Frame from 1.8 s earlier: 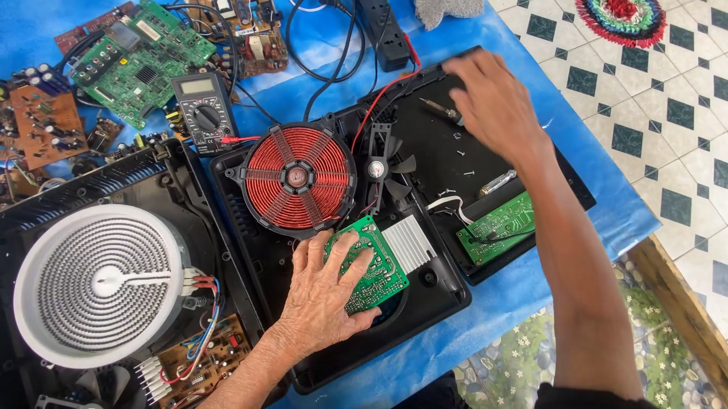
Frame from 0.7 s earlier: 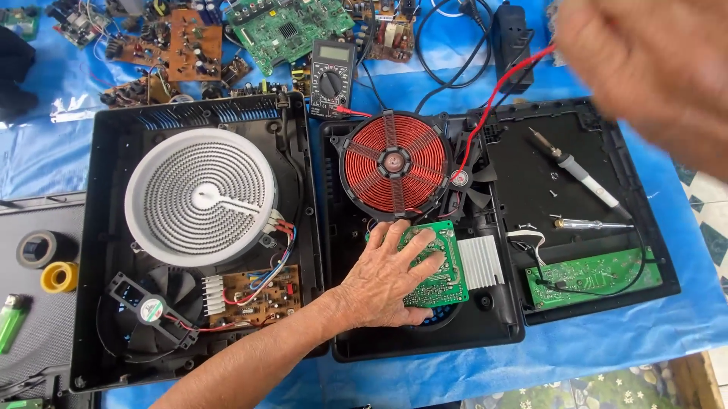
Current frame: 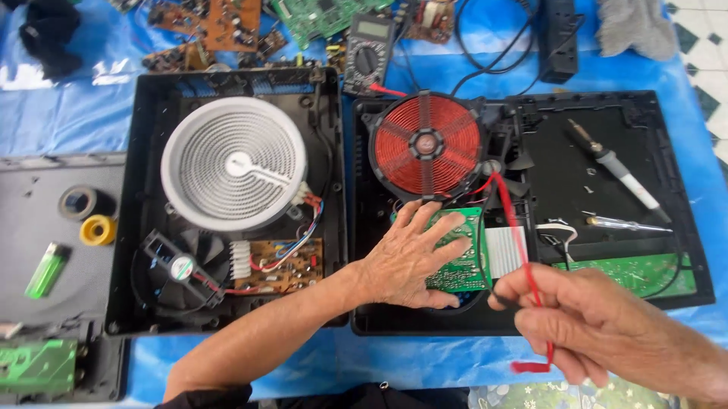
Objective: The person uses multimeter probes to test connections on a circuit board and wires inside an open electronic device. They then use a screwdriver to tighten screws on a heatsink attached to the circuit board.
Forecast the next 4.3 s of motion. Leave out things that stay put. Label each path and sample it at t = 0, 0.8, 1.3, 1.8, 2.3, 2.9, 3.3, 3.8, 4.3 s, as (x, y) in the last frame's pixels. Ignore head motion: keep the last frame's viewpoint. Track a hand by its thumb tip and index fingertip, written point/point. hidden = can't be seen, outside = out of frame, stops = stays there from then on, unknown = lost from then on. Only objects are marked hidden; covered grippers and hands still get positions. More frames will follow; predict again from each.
red multimeter probe with lead: (537, 312) (290, 241) (230, 233) (277, 222) (294, 175) (301, 183) (285, 181) (285, 181) (284, 211)
black multimeter probe with lead: (503, 301) (407, 233) (324, 217) (326, 191) (351, 191) (345, 195) (342, 201) (343, 201) (339, 205)
left hand: (458, 302)/(461, 245) (306, 254)/(325, 248) (233, 234)/(253, 218) (279, 222)/(292, 207) (302, 184)/(314, 169) (308, 188)/(308, 180) (299, 184)/(298, 182) (297, 183)/(297, 181) (301, 205)/(300, 202)
right hand: (519, 320)/(497, 315) (392, 254)/(379, 232) (336, 207)/(338, 203) (336, 189)/(333, 185) (335, 190)/(330, 192) (331, 195)/(325, 193) (328, 198)/(321, 195) (329, 199)/(322, 196) (326, 205)/(317, 199)

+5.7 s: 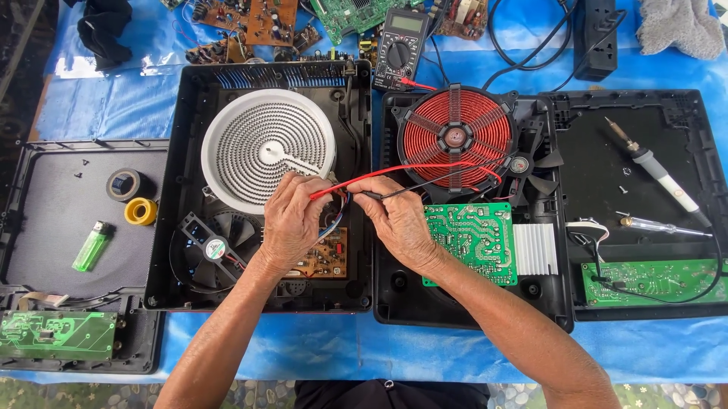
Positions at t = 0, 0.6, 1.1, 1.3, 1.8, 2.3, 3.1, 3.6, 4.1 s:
red multimeter probe with lead: (315, 195) (314, 193) (325, 194) (325, 194) stops

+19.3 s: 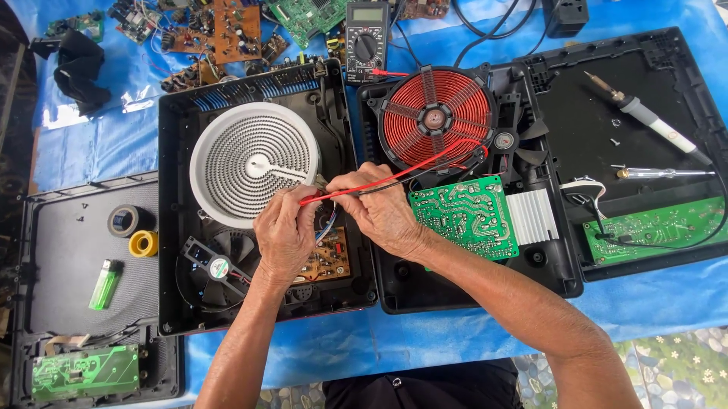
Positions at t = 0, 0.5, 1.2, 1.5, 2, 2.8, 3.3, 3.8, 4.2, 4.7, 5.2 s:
black multimeter probe with lead: (350, 192) (349, 193) (350, 192) (348, 193) (353, 188) (327, 176) (334, 179) (339, 172) stops
right hand: (332, 194)/(330, 190) (333, 194)/(328, 191) (331, 193)/(329, 189) (330, 193)/(328, 190) (333, 191)/(332, 190) (331, 164)/(329, 159) (337, 161)/(339, 160) (329, 174)/(329, 168) (331, 176)/(334, 175) (331, 174)/(329, 174) (328, 171)/(323, 173)

